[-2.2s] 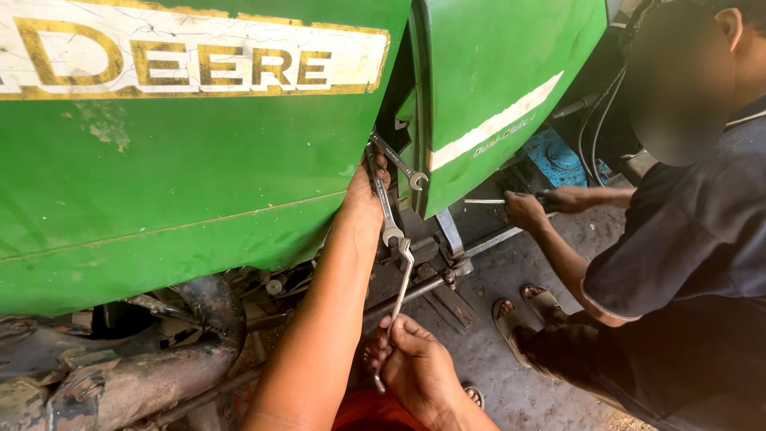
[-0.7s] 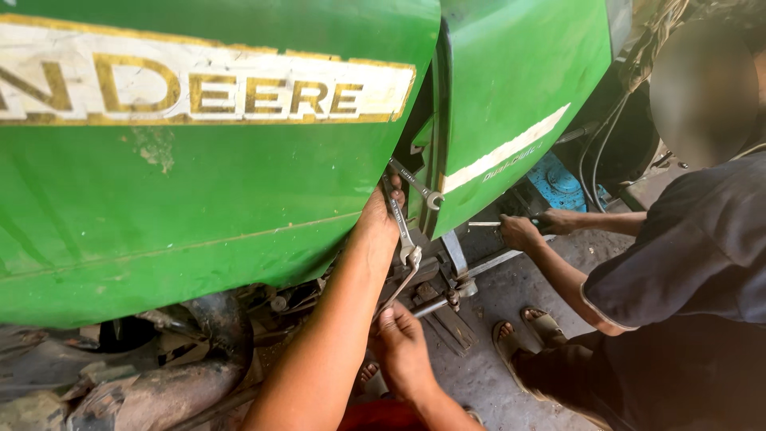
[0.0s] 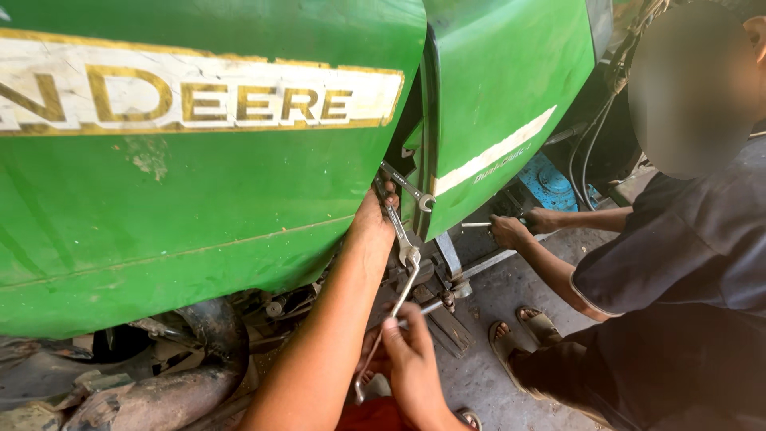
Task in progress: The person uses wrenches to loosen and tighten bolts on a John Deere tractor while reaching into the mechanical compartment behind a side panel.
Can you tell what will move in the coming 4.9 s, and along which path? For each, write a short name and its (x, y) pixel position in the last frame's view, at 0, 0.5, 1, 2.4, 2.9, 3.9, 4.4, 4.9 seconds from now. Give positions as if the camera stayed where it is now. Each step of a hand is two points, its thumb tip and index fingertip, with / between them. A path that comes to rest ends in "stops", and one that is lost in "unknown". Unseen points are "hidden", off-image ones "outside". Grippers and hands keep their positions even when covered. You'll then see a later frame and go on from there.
long offset ring spanner: (385, 326) (376, 336) (380, 330) (387, 325) (384, 330) (377, 343) (384, 336) (401, 329)
combination wrench: (395, 219) (393, 217) (390, 215) (407, 247) (407, 243) (406, 251) (407, 248) (416, 243)
left hand: (367, 164)/(378, 168) (372, 168)/(377, 172) (372, 171)/(379, 172) (399, 172)/(412, 176) (403, 172)/(414, 182) (405, 176)/(415, 188) (405, 182)/(416, 188) (405, 172)/(423, 185)
right hand: (389, 320)/(378, 315) (395, 269)/(453, 208) (393, 271)/(448, 194) (414, 265)/(402, 251) (424, 258)/(414, 265) (417, 279)/(404, 282) (421, 276)/(409, 285) (416, 312)/(394, 359)

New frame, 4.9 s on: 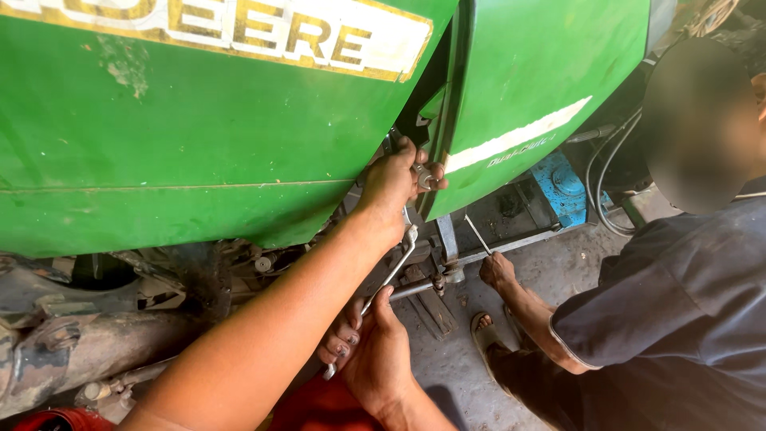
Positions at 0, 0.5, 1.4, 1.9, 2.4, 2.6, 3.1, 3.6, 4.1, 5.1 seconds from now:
long offset ring spanner: (372, 299) (384, 286) (379, 293) (432, 286) (474, 275) (478, 273) (451, 282) (429, 289) (444, 298) (473, 283)
combination wrench: (406, 217) hidden hidden (433, 219) (433, 180) (431, 177) (422, 175) (417, 182) (412, 207) (399, 277)
short open-ended wrench: (410, 162) (411, 157) hidden hidden hidden hidden (387, 179) (389, 166) (382, 200) (366, 264)
left hand: (409, 141)/(425, 158) (422, 148)/(431, 153) (398, 133)/(417, 147) (386, 136)/(405, 159) (385, 138)/(401, 164) (384, 139)/(399, 167) (405, 187)/(413, 184) (405, 157)/(408, 165) (400, 195)/(399, 198) (386, 261)/(382, 264)
right hand: (391, 286)/(359, 327) (388, 284)/(348, 293) (399, 279)/(372, 319) (445, 272)/(432, 317) (482, 249)/(481, 296) (484, 248)/(485, 296) (465, 262)/(452, 307) (444, 274)/(423, 311) (424, 293)/(438, 326) (461, 281)/(432, 291)

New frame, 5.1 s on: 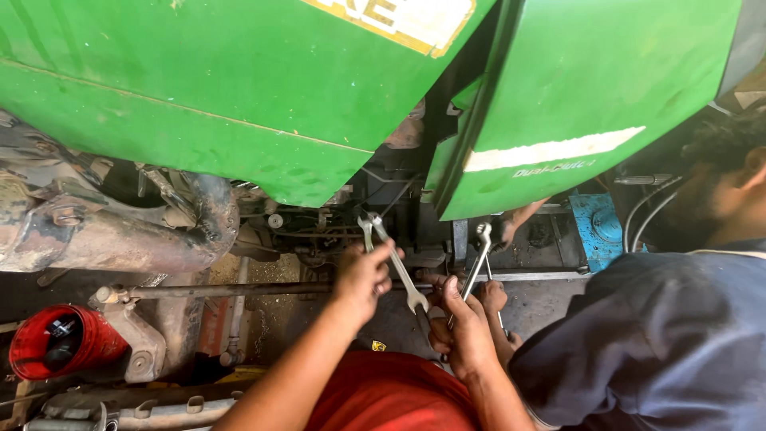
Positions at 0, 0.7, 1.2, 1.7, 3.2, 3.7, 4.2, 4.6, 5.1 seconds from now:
long offset ring spanner: (469, 285) (460, 288) (470, 268) (474, 226) (589, 303) (580, 291) (495, 261) (486, 206) (489, 208)
combination wrench: (397, 262) (420, 269) (426, 246) hidden (394, 286) (396, 288) (430, 218) (431, 165) (432, 163)
short open-ended wrench: (367, 241) (391, 238) (395, 195) (364, 204) (357, 235) (358, 235) (391, 174) (390, 191) (399, 183)
left hand: (388, 243)/(384, 245) (415, 243)/(412, 233) (410, 197)/(422, 208) (571, 164)/(571, 151) (375, 235)/(377, 246) (374, 235)/(377, 247) (413, 175)/(418, 181) (389, 157)/(402, 158) (400, 134)/(401, 136)
right hand: (457, 279)/(426, 283) (431, 293)/(423, 293) (453, 264)/(426, 270) (494, 223)/(487, 212) (489, 298)/(516, 255) (519, 281)/(545, 278) (447, 253)/(432, 257) (451, 191)/(437, 204) (454, 188)/(435, 197)

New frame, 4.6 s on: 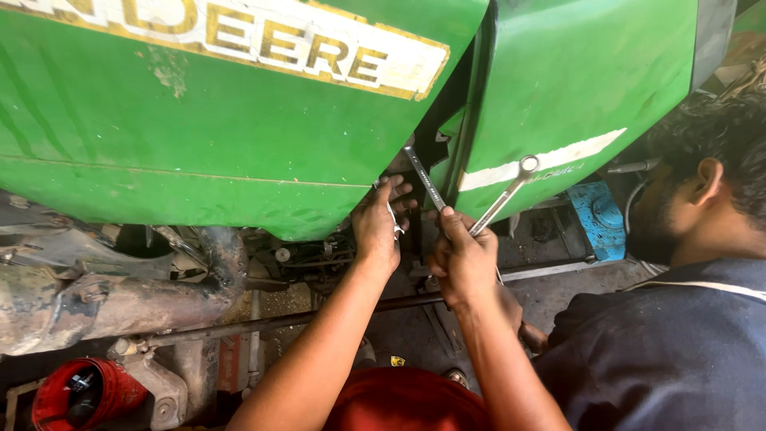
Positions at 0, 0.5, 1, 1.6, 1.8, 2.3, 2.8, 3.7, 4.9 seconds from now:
long offset ring spanner: (485, 220) (488, 222) (441, 229) (438, 220) (432, 198) (434, 210) (438, 201) hidden (413, 159)
combination wrench: (429, 186) (429, 185) (412, 189) (411, 193) (411, 189) (414, 198) (424, 189) (414, 148) (401, 157)
short open-ended wrench: (390, 212) (399, 205) (396, 200) (399, 201) (394, 192) (401, 200) (387, 177) (390, 174) (378, 181)
left hand: (386, 181)/(399, 179) (395, 159)/(396, 160) (400, 159)/(404, 166) (403, 172)/(415, 182) (402, 166)/(409, 197) (402, 165)/(414, 171) (412, 162)/(427, 164) (426, 175)/(431, 163) (405, 168)/(406, 152)
right hand: (450, 210)/(438, 223) (453, 206)/(435, 217) (417, 220)/(402, 236) (442, 214)/(424, 226) (434, 172)/(414, 194) (420, 174)/(422, 158) (430, 199)/(433, 163) (411, 190)/(430, 163) (418, 219)/(434, 159)

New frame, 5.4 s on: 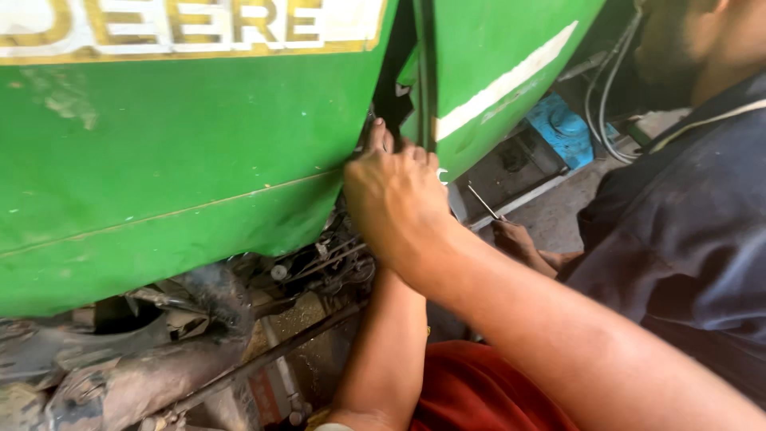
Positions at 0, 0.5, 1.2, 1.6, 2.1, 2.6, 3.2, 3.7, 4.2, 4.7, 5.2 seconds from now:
long offset ring spanner: (396, 119) (401, 110) (463, 213) (474, 208) (490, 223) (496, 226) (490, 215) (491, 226) (498, 252) (472, 202) (478, 189)
combination wrench: (383, 148) (393, 165) (396, 185) (395, 184) (392, 168) (407, 162) (423, 177) (395, 185) (403, 189) (406, 182) (422, 164)
short open-ended wrench: (440, 176) (400, 179) (392, 197) (389, 195) (391, 184) (391, 170) (414, 177) (406, 191) (392, 195) (384, 186) (391, 178)
left hand: (403, 147)/(400, 127) (375, 141)/(378, 125) (384, 159)/(383, 139) (385, 160)/(383, 141) (383, 146)/(378, 130) (383, 136)/(380, 128) (392, 136)/(398, 135) (378, 145)/(385, 147) (387, 156)/(389, 150) (392, 145)/(388, 135) (397, 140)/(391, 124)
right hand: (376, 173)/(380, 130) (440, 155)/(424, 121) (462, 230)/(468, 224) (471, 222)/(460, 238) (491, 241)/(481, 258) (503, 239)/(491, 261) (496, 226)/(474, 242) (496, 237)/(477, 254) (497, 264)/(484, 277) (444, 221)/(438, 228) (452, 198)/(447, 199)

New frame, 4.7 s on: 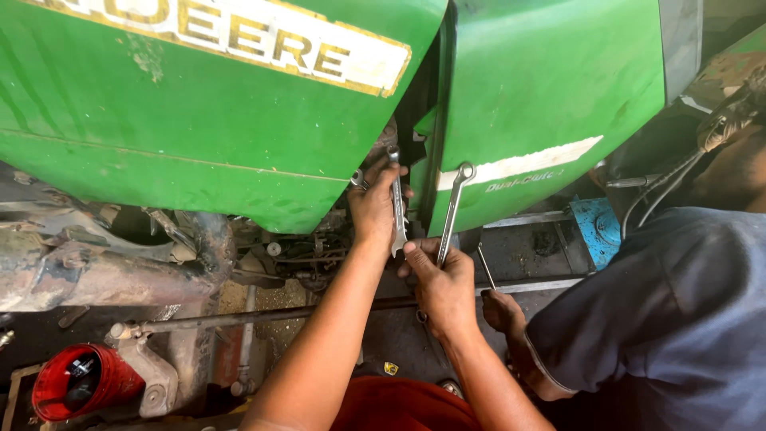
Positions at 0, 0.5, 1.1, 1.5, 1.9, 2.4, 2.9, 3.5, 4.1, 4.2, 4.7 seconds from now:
long offset ring spanner: (445, 239) (450, 229) (464, 229) (477, 230) (460, 218) (499, 212) outside outside hidden hidden hidden
combination wrench: (397, 204) (411, 191) (416, 196) (421, 200) (407, 184) (410, 202) (414, 197) (395, 159) (409, 186) (405, 180) (393, 155)
short open-ended wrench: (377, 200) (384, 195) (381, 213) (385, 187) (382, 183) (393, 221) (396, 210) (378, 188) (429, 198) (423, 199) hidden
left hand: (395, 167)/(396, 158) (398, 163)/(401, 149) (395, 166)/(398, 165) (394, 186)/(398, 188) (386, 176)/(388, 177) (384, 165)/(393, 154) (385, 162)/(385, 147) (377, 167)/(396, 162) (379, 166)/(392, 148) (394, 180)/(393, 146) (402, 183)/(412, 174)
right hand: (411, 246)/(406, 251) (422, 227)/(419, 227) (435, 224)/(429, 231) (441, 225)/(436, 227) (429, 209)/(419, 214) (497, 220)/(490, 204) outside (377, 200)/(381, 179) (425, 212)/(421, 219) (425, 210)/(417, 214) (395, 160)/(385, 178)

